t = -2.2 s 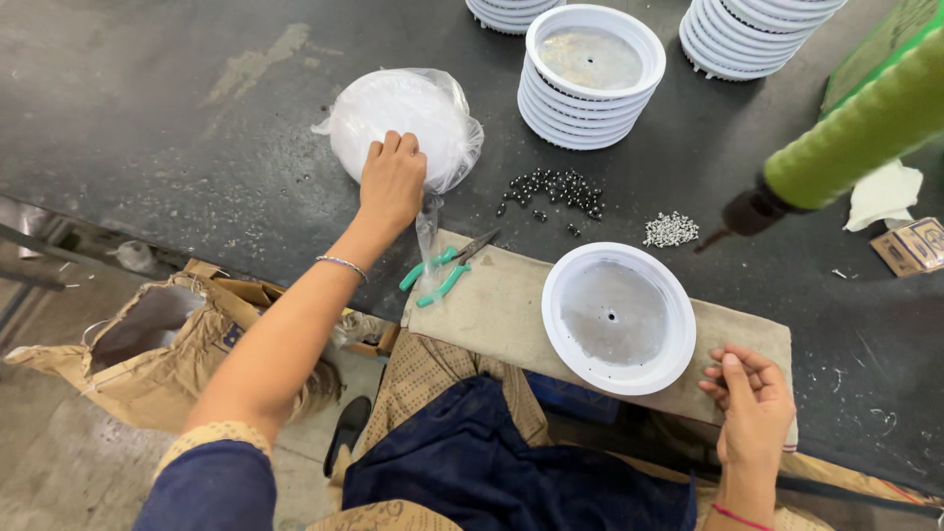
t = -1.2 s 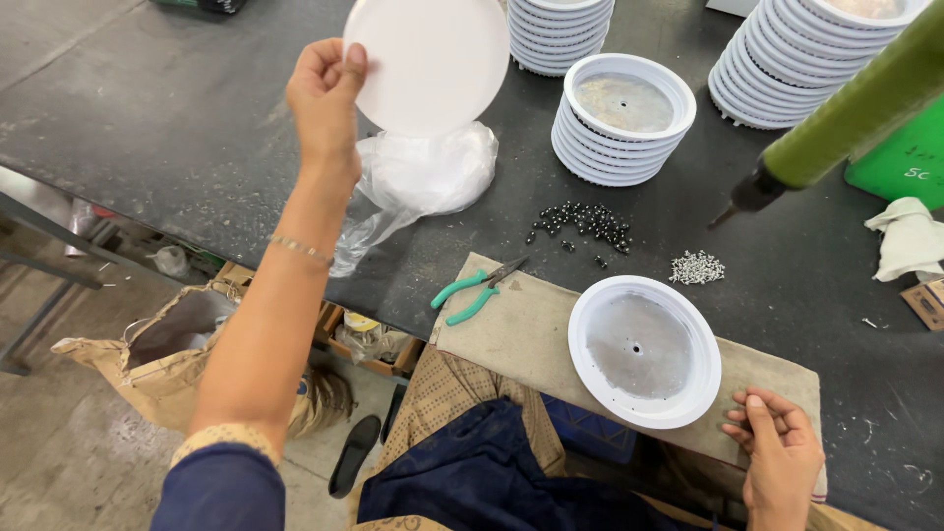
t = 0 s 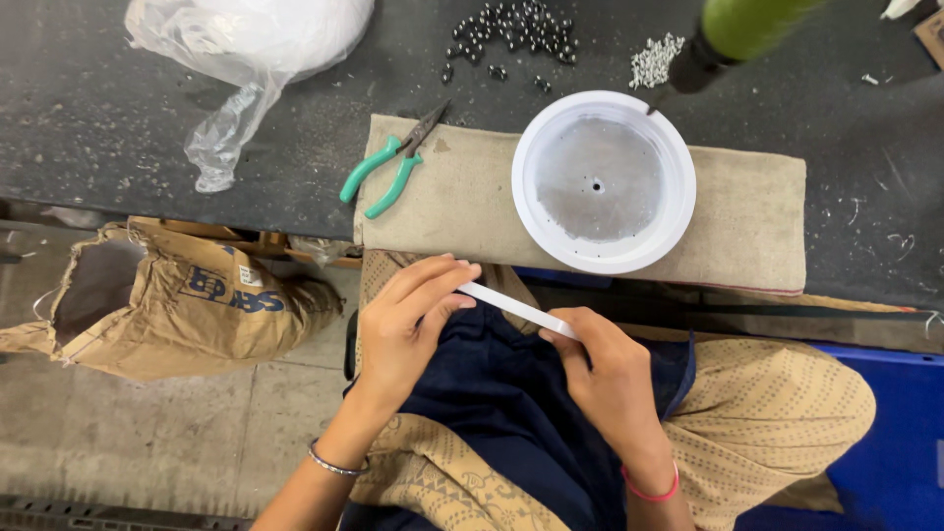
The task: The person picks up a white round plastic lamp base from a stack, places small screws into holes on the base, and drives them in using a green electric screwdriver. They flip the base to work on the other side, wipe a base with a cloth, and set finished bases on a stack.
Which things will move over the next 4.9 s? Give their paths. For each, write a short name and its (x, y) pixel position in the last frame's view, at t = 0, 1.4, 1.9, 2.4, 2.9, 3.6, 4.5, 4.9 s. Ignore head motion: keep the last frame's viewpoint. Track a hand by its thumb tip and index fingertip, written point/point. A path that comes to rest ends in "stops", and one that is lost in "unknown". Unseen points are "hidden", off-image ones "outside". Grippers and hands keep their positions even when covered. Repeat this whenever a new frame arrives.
white round diffuser disc: (515, 307) (601, 190) (608, 178) (612, 179) (606, 181) (609, 179) (624, 218) (613, 245)
white round plastic lamp base: (603, 183) (603, 183) (603, 183) (603, 183) (603, 183) (609, 179) (623, 211) (618, 227)
left hand: (459, 297)/(461, 267) (536, 185)/(527, 152) (549, 180)/(533, 139) (545, 185)/(533, 151) (536, 166)/(510, 116) (548, 121)/(523, 94) (590, 209)/(575, 130) (565, 246)/(583, 199)
right hand: (552, 330)/(552, 316) (681, 220)/(684, 199) (679, 209)/(692, 182) (675, 209)/(688, 182) (425, 364)/(386, 371) (706, 231)/(715, 207) (665, 264)/(713, 224) (902, 467)/outside

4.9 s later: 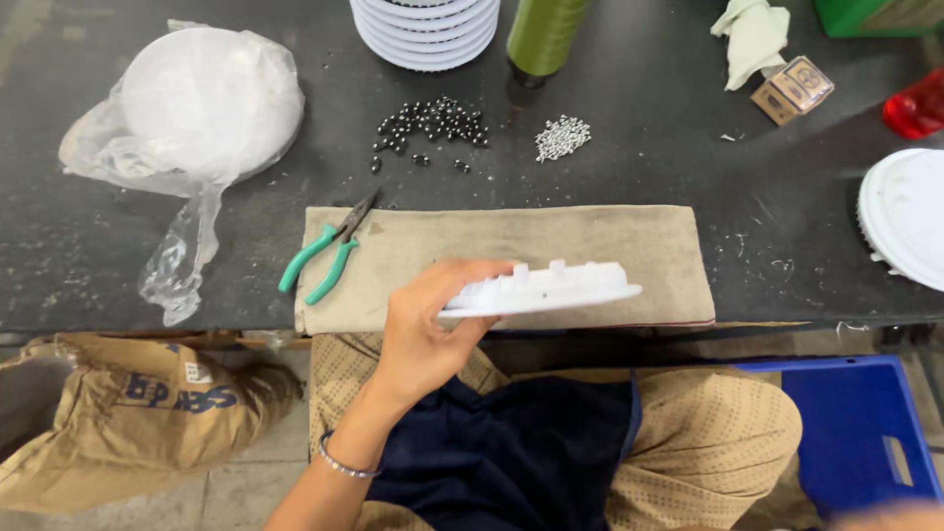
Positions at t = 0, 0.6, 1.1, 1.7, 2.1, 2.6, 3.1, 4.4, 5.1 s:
white round diffuser disc: (540, 305) (525, 342) (516, 356) (515, 358) (517, 358) (522, 350) (523, 364) (520, 365) (493, 270)
white round plastic lamp base: (540, 289) (526, 317) (516, 321) (514, 319) (513, 321) (520, 318) (518, 324) (515, 324) (493, 253)
left hand: (499, 311)/(506, 268) (494, 342)/(512, 299) (486, 352)/(509, 332) (480, 353)/(505, 333) (472, 352)/(504, 336) (474, 349)/(499, 329) (485, 357)/(502, 339) (489, 359)/(503, 341) (470, 268)/(461, 239)
right hand: (785, 483)/outside (543, 338)/(544, 291) (526, 346)/(525, 305) (528, 345)/(524, 307) (533, 348)/(525, 305) (671, 457)/outside (544, 352)/(563, 296) (546, 347)/(541, 306) (502, 296)/(587, 245)

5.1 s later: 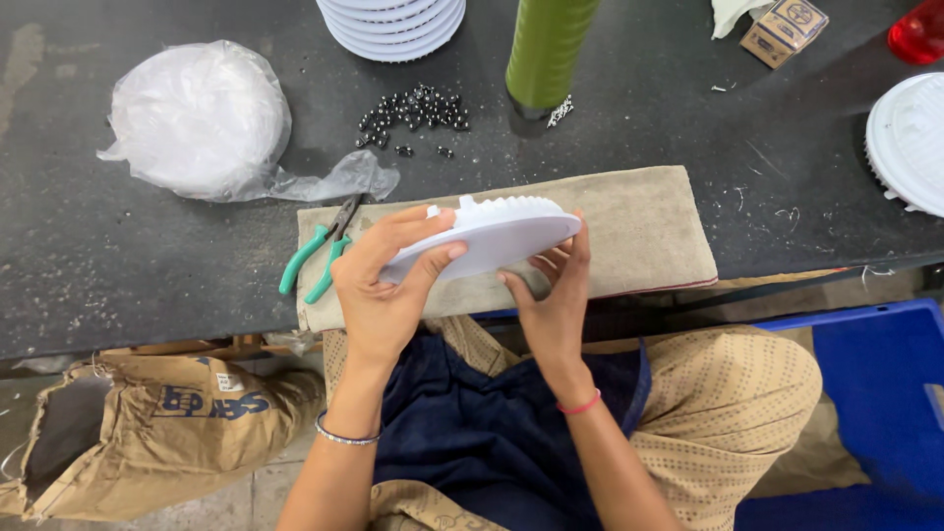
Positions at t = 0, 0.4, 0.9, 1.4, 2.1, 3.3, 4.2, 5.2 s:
white round diffuser disc: (484, 251) (518, 283) (515, 301) (513, 304) (514, 301) (508, 313) (488, 323) (486, 315)
white round plastic lamp base: (481, 233) (516, 268) (515, 278) (513, 281) (515, 279) (506, 288) (483, 294) (481, 292)
small silver screw: hidden hidden hidden hidden (574, 133) (574, 148) (487, 314) (484, 309)
left hand: (457, 250)/(443, 221) (472, 296)/(468, 264) (490, 309)/(506, 283) (489, 311)/(505, 284) (491, 308)/(505, 281) (476, 315)/(493, 290) (473, 320)/(462, 274) (486, 309)/(459, 261)
right hand: (501, 277)/(579, 216) (516, 290)/(588, 232) (561, 163)/(558, 143) (537, 133)/(539, 132) (579, 136)/(580, 125) (577, 142)/(586, 137) (525, 318)/(495, 305) (523, 319)/(498, 306)

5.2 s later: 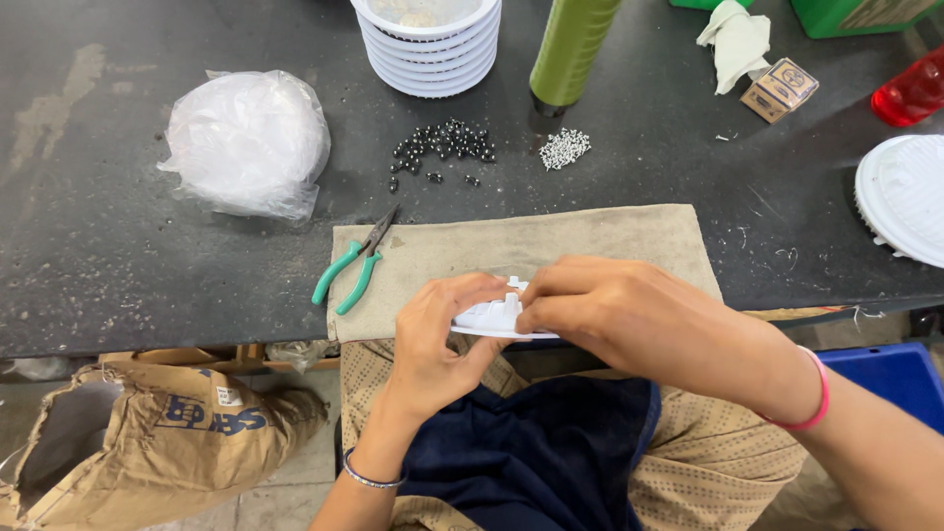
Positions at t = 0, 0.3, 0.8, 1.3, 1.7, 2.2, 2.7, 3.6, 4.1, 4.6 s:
white round diffuser disc: (513, 335) (529, 325) (537, 314) (548, 311) (549, 312) (550, 311) (553, 308) (486, 327) (528, 267) (532, 313)
white round plastic lamp base: (510, 313) (529, 306) (536, 300) (548, 295) (548, 295) (549, 297) (550, 291) (488, 309) (526, 257) (529, 300)
green electric screwdriver: (572, 52) (572, 52) outside (875, 212) (866, 205) (862, 204) (826, 152) (720, 18) (647, 63) (647, 63)
small silver screw: (518, 327) (523, 318) (530, 310) (540, 302) (539, 302) (543, 302) (543, 299) hidden hidden hidden
left hand: (512, 330)/(493, 282) (509, 329)/(509, 300) (512, 322)/(517, 297) (518, 317)/(520, 295) (516, 320)/(521, 295) (518, 316)/(516, 281) (525, 312)/(502, 242) (442, 315)/(447, 285) (433, 278)/(433, 239) (508, 330)/(498, 273)
right hand: (553, 339)/(531, 325) (592, 220)/(595, 179) outside/(635, 4) (799, 179)/(760, 224) (759, 178)/(738, 221) (736, 181)/(727, 221) (669, 158)/(686, 201) (602, 57)/(616, 78) (562, 327)/(577, 265) (561, 311)/(557, 277)

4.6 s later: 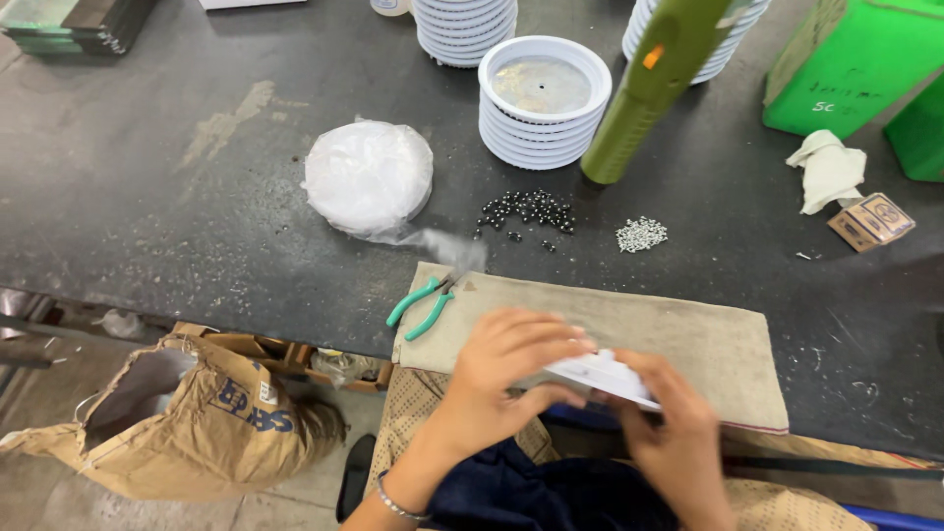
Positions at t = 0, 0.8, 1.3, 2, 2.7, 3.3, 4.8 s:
white round diffuser disc: (590, 386) (604, 405) (573, 439) (572, 431) (584, 439) (585, 431) (585, 421)
white round plastic lamp base: (590, 373) (604, 387) (575, 399) (576, 395) (586, 399) stops
small silver screw: hidden hidden hidden hidden (643, 251) (669, 368) (602, 411)
left hand: (566, 398)/(570, 342) (567, 387)/(595, 366) (543, 418)/(573, 409) (552, 423)/(560, 404) (569, 433)/(591, 408) (562, 418)/(577, 381) (571, 417)/(580, 377)
right hand: (616, 391)/(619, 358) (616, 399)/(621, 366) (610, 426)/(601, 388) (645, 410)/(645, 359) (646, 252)/(651, 251) (694, 381)/(690, 364) (625, 410)/(621, 393)

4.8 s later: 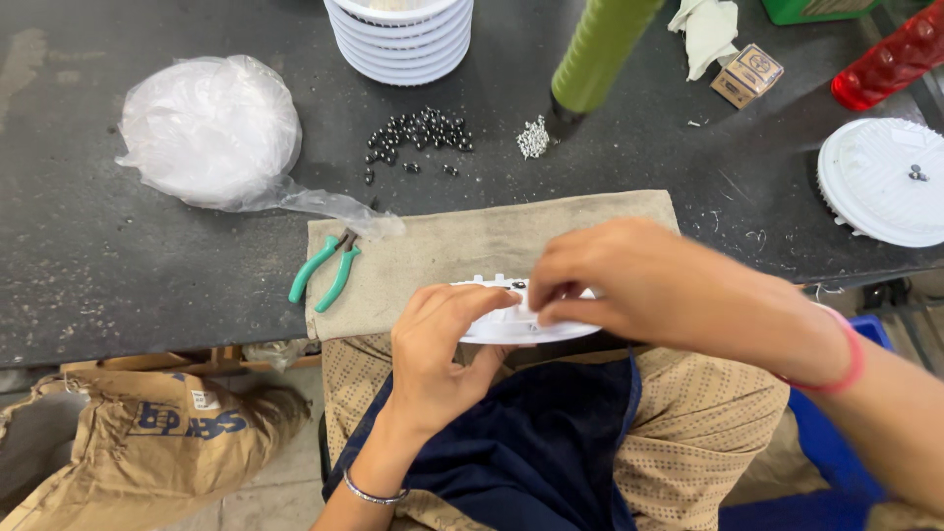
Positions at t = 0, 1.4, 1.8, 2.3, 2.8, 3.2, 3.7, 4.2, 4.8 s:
white round diffuser disc: (519, 339) (519, 285) (522, 283) (522, 284) (520, 284) (528, 274) (496, 319) (484, 290) (564, 266)
white round plastic lamp base: (516, 313) (519, 270) (521, 269) (522, 269) (519, 268) (525, 262) (494, 295) (484, 290) (564, 266)
green electric screwdriver: (602, 52) (814, 145) (817, 127) (819, 124) (788, 124) (869, 24) (696, 9) (611, 4) (611, 4)
small silver screw: (533, 326) (516, 276) (518, 272) (521, 274) (522, 273) (518, 267) (475, 314) hidden hidden
left hand: (507, 338)/(504, 298) (508, 292)/(507, 261) (510, 293)/(508, 260) (514, 292)/(510, 259) (510, 284)/(472, 218) (509, 281)/(484, 211) (468, 315)/(465, 279) (409, 264)/(416, 247) (486, 271)/(480, 237)
right hand: (553, 319)/(547, 303) (718, 128)/(697, 189) (700, 121)/(686, 183) (686, 127)/(673, 182) (659, 146)/(667, 186) (616, 123)/(639, 159) (571, 23)/(591, 73) (663, 210)/(629, 206) (627, 312)/(609, 293)

